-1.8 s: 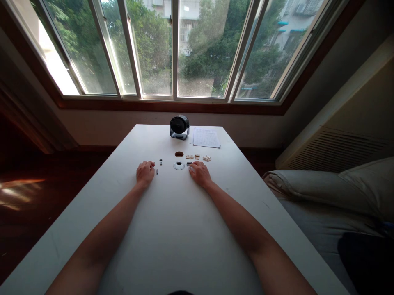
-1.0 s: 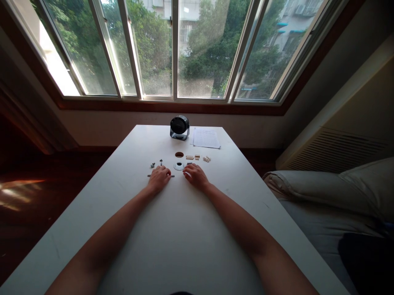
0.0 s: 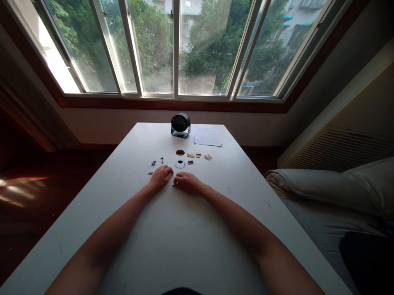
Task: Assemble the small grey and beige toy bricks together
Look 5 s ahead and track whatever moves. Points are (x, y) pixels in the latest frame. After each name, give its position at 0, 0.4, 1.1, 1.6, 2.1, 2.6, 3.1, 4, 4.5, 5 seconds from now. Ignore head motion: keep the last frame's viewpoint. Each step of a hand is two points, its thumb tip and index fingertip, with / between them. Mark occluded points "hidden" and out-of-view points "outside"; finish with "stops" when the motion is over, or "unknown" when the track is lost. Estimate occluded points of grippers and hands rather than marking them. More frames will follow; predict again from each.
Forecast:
long grey toy brick: (174, 184) (179, 179) (179, 177) (179, 175) (180, 175) (180, 175) (180, 174) (184, 169) (192, 166) (191, 164)
left hand: (171, 173)/(173, 175) (174, 176)/(175, 176) (177, 176)/(177, 178) stops
right hand: (176, 186)/(175, 185) (181, 177)/(181, 179) (183, 178)/(182, 177) (182, 176)/(182, 176) (182, 176)/(182, 177) (182, 176)/(181, 175) (182, 176)/(181, 175) (187, 171)/(186, 170) (194, 166)/(193, 162) (191, 165)/(191, 159)

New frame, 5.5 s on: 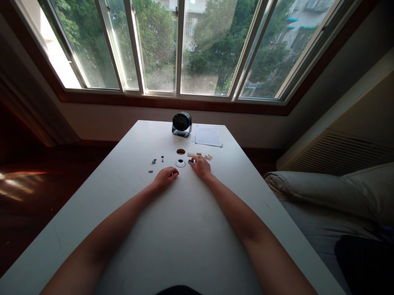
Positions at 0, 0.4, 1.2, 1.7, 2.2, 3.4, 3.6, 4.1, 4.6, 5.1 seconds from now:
short grey toy brick: (151, 171) hidden hidden hidden hidden (180, 176) (180, 174) (179, 172) stops
left hand: (177, 175)/(178, 176) (169, 167)/(170, 168) (157, 164)/(160, 162) (164, 167)/(165, 159) (166, 165)/(168, 159) (178, 175)/(179, 174) stops
right hand: (192, 163)/(192, 160) (193, 164)/(193, 159) (192, 165)/(191, 162) (192, 166)/(190, 163) (193, 164)/(192, 164) (184, 178)/(183, 175) (185, 176)/(183, 176) (182, 172)/(181, 171) stops

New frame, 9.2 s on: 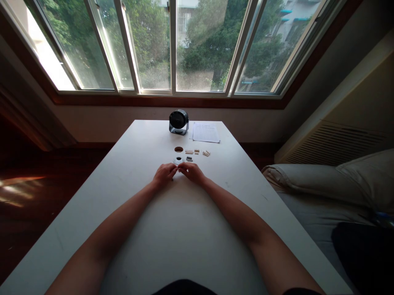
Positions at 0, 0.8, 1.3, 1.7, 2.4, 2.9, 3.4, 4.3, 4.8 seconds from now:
short grey toy brick: (178, 167) (178, 167) (177, 168) (178, 168) (178, 168) (178, 168) (178, 168) (178, 167) (189, 161)
right hand: (180, 170)/(178, 168) (180, 170)/(178, 169) (180, 171)/(179, 171) (180, 170)/(181, 171) (180, 170)/(182, 172) (180, 171)/(179, 169) (180, 170)/(180, 170) (181, 170)/(179, 168) (191, 161)/(190, 159)

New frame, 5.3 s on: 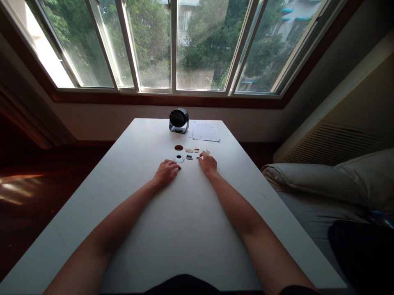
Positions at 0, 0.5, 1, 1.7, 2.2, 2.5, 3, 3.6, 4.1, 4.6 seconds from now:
right hand: (200, 158)/(201, 157) (197, 159)/(197, 159) (189, 163)/(188, 163) (181, 171)/(180, 170) (181, 170)/(180, 170) (181, 169)/(181, 169) stops

